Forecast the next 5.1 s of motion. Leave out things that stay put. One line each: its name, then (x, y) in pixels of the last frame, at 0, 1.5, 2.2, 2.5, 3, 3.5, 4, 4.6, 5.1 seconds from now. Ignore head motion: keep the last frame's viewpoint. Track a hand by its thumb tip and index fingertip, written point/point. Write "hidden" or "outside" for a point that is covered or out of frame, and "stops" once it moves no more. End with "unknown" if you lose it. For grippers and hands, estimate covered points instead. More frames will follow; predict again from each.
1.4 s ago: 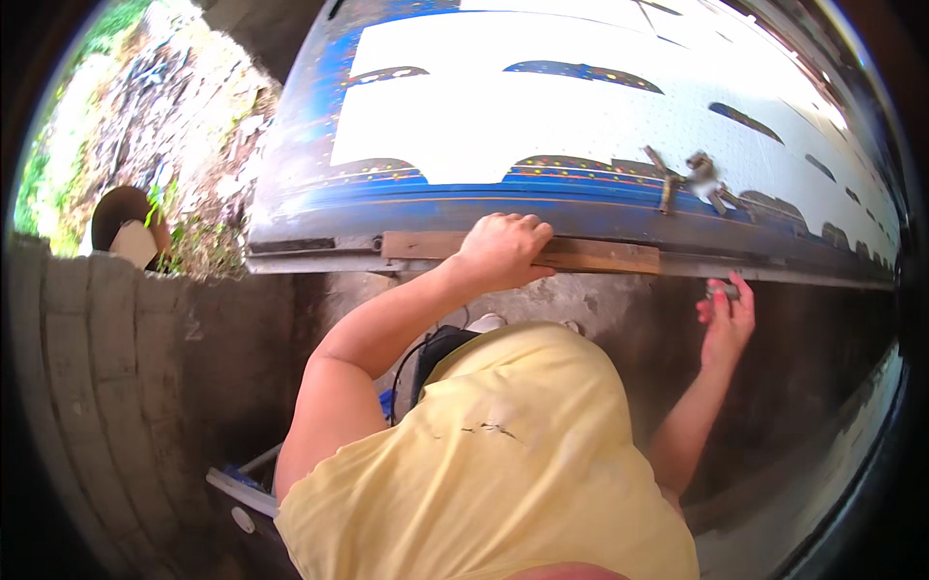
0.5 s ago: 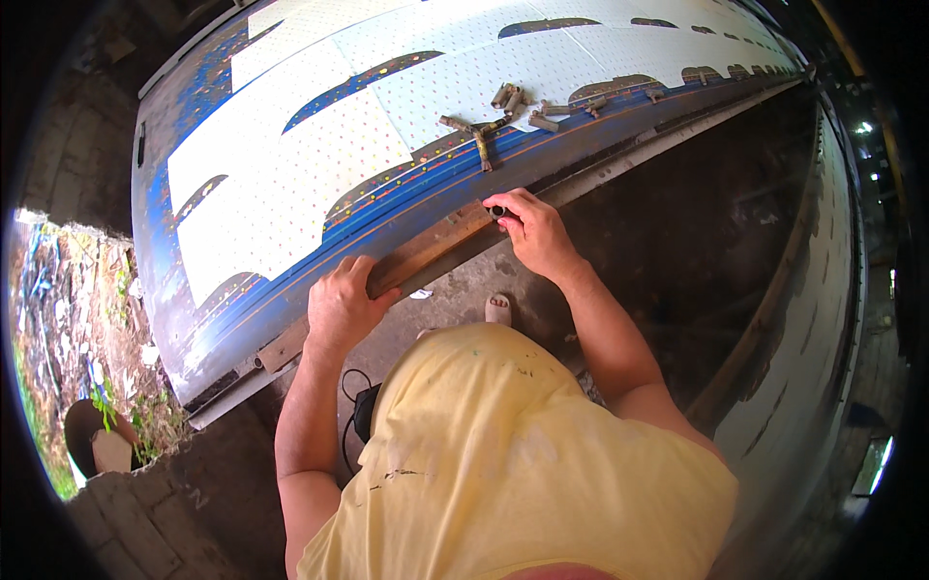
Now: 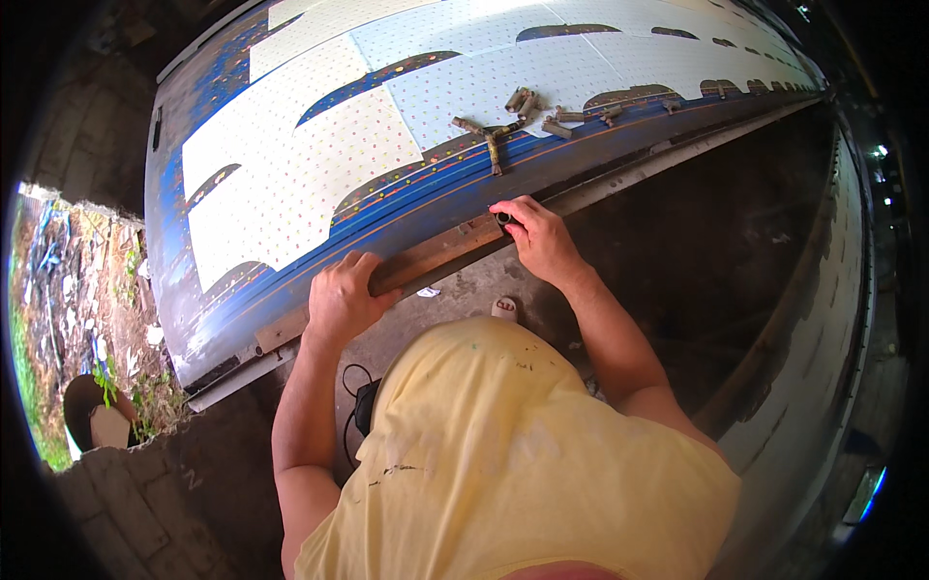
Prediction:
wooden plank: (385, 274) (375, 273) (382, 275) (370, 285) (370, 282) (370, 272) (367, 270) (366, 276) (366, 282)
Y-shaped socket wrench: (489, 135) (489, 135) (489, 135) (488, 136) (508, 134) (538, 283) (518, 272) stops
left hand: (395, 293)/(377, 265) (487, 230)/(493, 219) (490, 234)/(499, 219) (498, 229)/(497, 220) (489, 228)/(493, 215) (492, 213)/(496, 204) (491, 212)/(497, 205) (484, 218)/(492, 208) (481, 220)/(489, 208)
right hand: (512, 227)/(496, 212) (498, 244)/(508, 229) (524, 168)/(524, 160) (512, 132)/(484, 126) (523, 142)/(501, 128) (533, 272)/(533, 255) (524, 260)/(519, 251) (514, 262)/(511, 253) (511, 264)/(507, 248)

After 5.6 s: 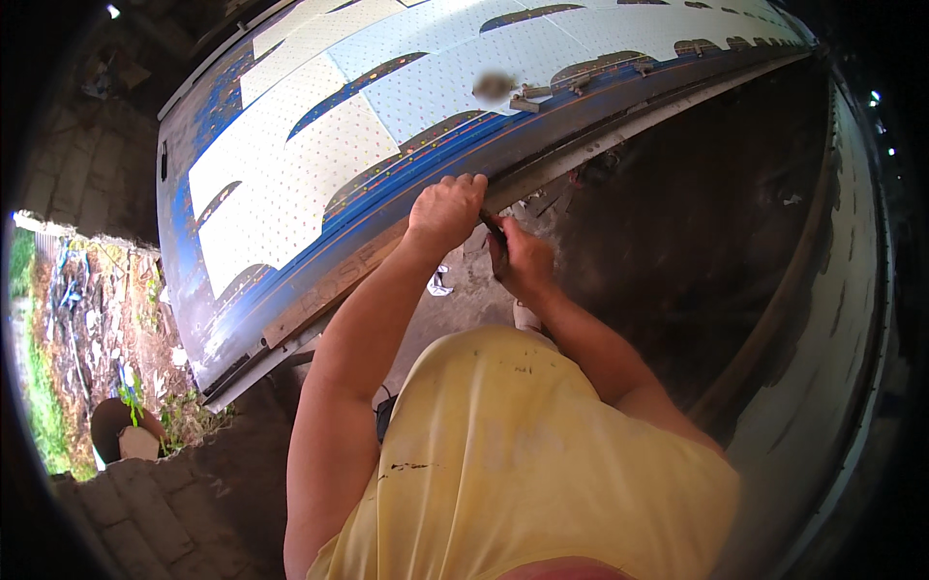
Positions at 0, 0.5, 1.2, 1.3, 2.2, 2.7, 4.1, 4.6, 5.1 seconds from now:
Y-shaped socket wrench: (498, 238) (513, 243) (502, 238) (500, 239) (506, 241) (502, 237) (578, 183) (501, 227) (620, 131)
left hand: (468, 202)/(472, 191) (469, 199)/(472, 191) (471, 200)/(475, 190) (471, 201)/(474, 191) (468, 204)/(478, 182) (464, 209)/(478, 189) (448, 231)/(427, 209) (451, 236)/(433, 210) (430, 262)/(414, 233)
right hand: (492, 233)/(493, 222) (500, 233)/(502, 226) (508, 234)/(502, 224) (502, 236)/(498, 224) (495, 241)/(496, 224) (487, 232)/(494, 216) (555, 173)/(551, 167) (488, 237)/(489, 241) (602, 130)/(595, 111)

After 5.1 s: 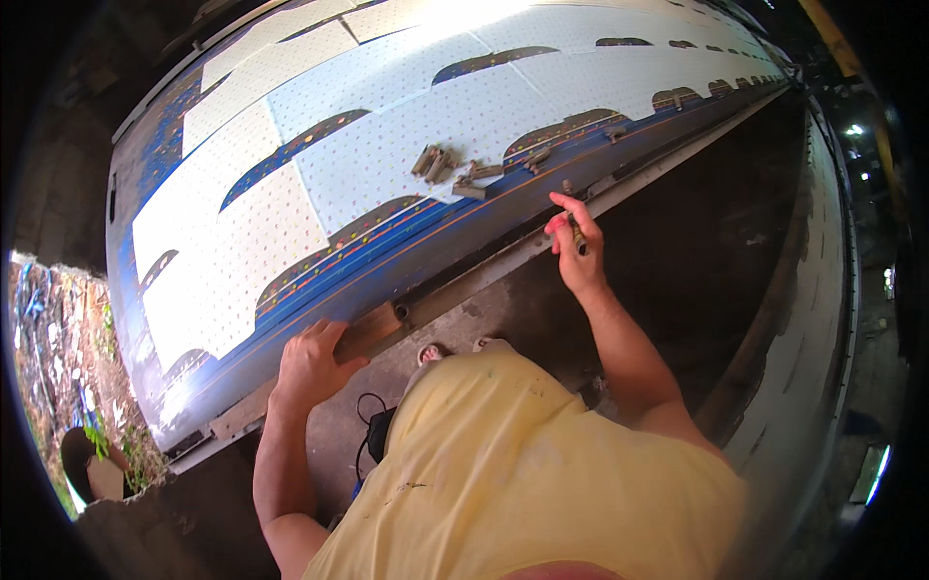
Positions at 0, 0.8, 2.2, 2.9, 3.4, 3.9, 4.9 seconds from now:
wooden plank: (302, 368) (356, 316) (512, 243) (508, 241) (525, 232) (524, 232) (518, 233)
Y-shaped socket wrench: (575, 226) (555, 118) stops
metal tube stopper with bolt: (536, 158) (536, 158) (622, 181) (621, 187) (611, 199) stops
left hand: (363, 364)/(347, 332) (420, 308)/(391, 254) (577, 224)/(563, 196) (592, 212)/(602, 175) (596, 206)/(614, 179) (591, 209)/(610, 174) (590, 207)/(599, 184)
right hand: (555, 221)/(551, 196) (536, 156)/(523, 146) (607, 197)/(605, 179) (606, 199)/(610, 181) (587, 204)/(584, 216) (589, 208)/(592, 206) (591, 210)/(594, 206)

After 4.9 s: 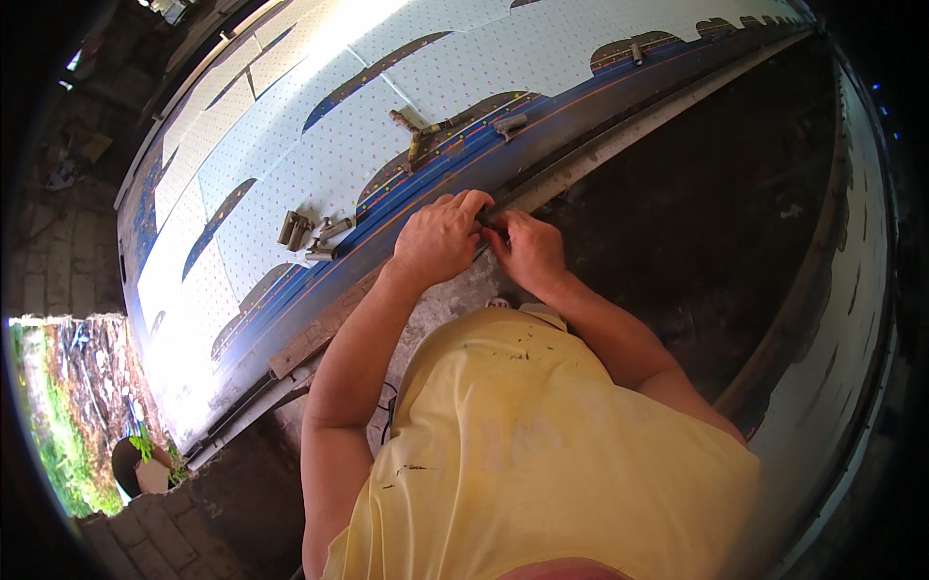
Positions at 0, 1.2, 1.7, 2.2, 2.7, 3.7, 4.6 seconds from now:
Y-shaped socket wrench: (417, 133) (447, 120) (534, 257) (507, 262) (513, 252) (510, 253) (523, 261)
right hand: (490, 234)/(496, 227) (461, 124)/(438, 108) (534, 241)/(533, 225) (519, 246)/(512, 236) (505, 251)/(509, 242) (515, 259)/(516, 249) (506, 263)/(509, 260)

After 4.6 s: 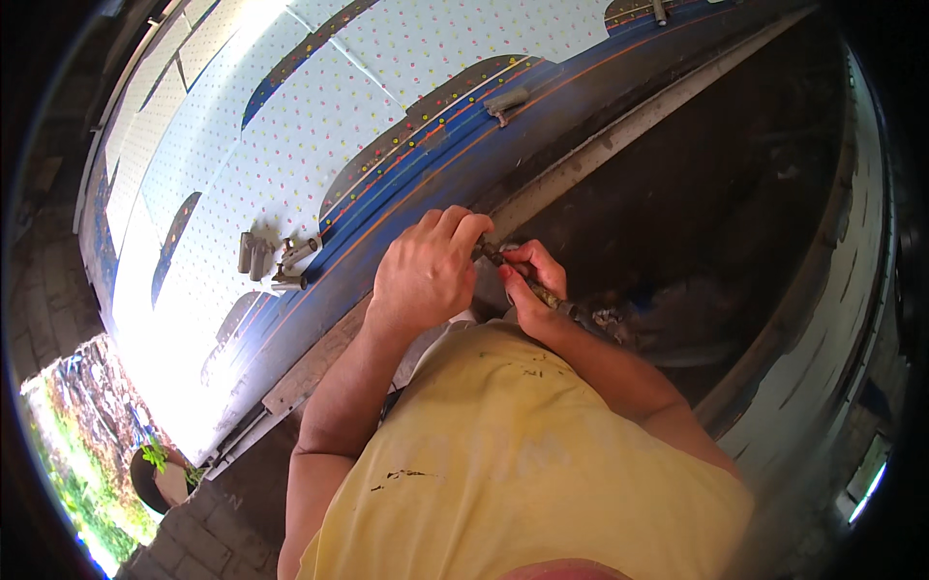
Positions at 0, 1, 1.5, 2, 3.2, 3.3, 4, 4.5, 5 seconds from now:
wooden plank: (357, 325) (343, 311) (348, 319) (351, 319) (345, 312) (346, 311) (201, 415) (190, 406) (163, 337)
Y-shaped socket wrench: (523, 274) (607, 217) (512, 236) (664, 355) (596, 246) (600, 240) (598, 223) (542, 91) (539, 86)
left hand: (462, 260)/(483, 226) (444, 248)/(414, 223) (442, 261)/(401, 239) (443, 258)/(403, 235) (442, 263)/(410, 225) (444, 262)/(415, 222) (246, 406)/(141, 329) (158, 420)/(141, 423) (165, 331)/(145, 323)
right hand: (501, 265)/(505, 262) (591, 209)/(587, 192) (499, 243)/(492, 248) (599, 336)/(595, 340) (568, 250)/(567, 256) (584, 239)/(579, 248) (571, 226)/(573, 227) (527, 101)/(514, 80) (532, 104)/(527, 87)

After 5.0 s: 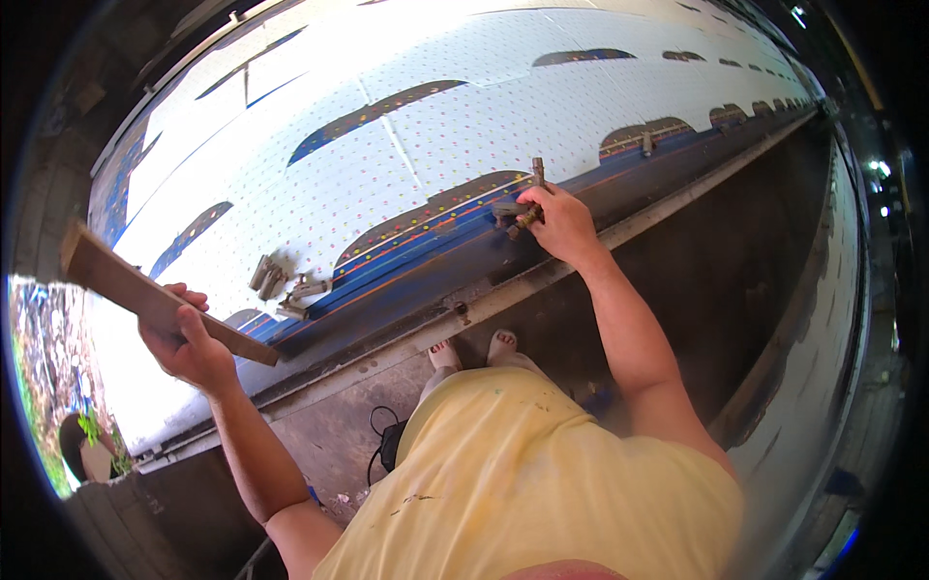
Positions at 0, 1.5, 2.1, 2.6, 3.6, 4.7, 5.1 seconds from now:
wooden plank: (171, 310) (569, 243) (568, 241) (569, 242) (546, 242) (562, 243) (564, 241)
Y-shaped socket wrench: (534, 203) (662, 212) (653, 206) (686, 214) (671, 240) (664, 246) (659, 245)
metal tube stopper with bolt: (507, 212) (655, 205) (650, 201) (653, 208) (652, 215) stops
left hand: (178, 305)/(157, 291) (593, 250)/(585, 216) (594, 248)/(584, 214) (636, 219)/(648, 185) (637, 209)/(645, 195) stops
right hand: (526, 218)/(524, 203) (653, 217)/(652, 198) (648, 214)/(645, 193) (672, 211)/(684, 183) (672, 238)/(669, 229) (654, 240)/(650, 236) (657, 246)/(658, 231)

